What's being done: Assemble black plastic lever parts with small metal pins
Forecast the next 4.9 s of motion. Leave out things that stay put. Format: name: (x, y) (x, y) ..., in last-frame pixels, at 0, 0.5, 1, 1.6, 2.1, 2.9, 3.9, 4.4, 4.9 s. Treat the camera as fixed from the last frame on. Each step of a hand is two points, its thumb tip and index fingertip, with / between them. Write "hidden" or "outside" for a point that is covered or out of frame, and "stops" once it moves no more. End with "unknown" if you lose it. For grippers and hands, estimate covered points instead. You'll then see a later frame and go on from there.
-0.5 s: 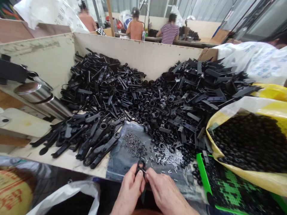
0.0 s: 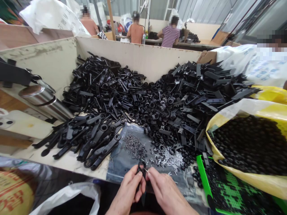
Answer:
black plastic lever: (141, 173) (137, 163) (124, 165) (121, 165) (121, 163) (133, 162) (128, 158) (125, 161) (126, 170)
small metal pin: (146, 170) (150, 167) (147, 162) (144, 157) (138, 156) (146, 173) (153, 168) (148, 170) (139, 162)
left hand: (143, 168)/(145, 168) (125, 169)/(135, 153) (131, 164)/(131, 161) (129, 165)/(128, 163) (127, 161)/(127, 164) (133, 162)/(134, 164) (129, 156)/(129, 159) (129, 158)/(128, 164) (136, 166)/(135, 168)
right hand: (150, 175)/(148, 183) (153, 168)/(146, 172) (146, 168)/(142, 168) (145, 162)/(143, 165) (140, 158)/(139, 162) (150, 172)/(147, 177) (157, 174)/(153, 176) (152, 173)/(148, 176) (141, 165)/(139, 171)

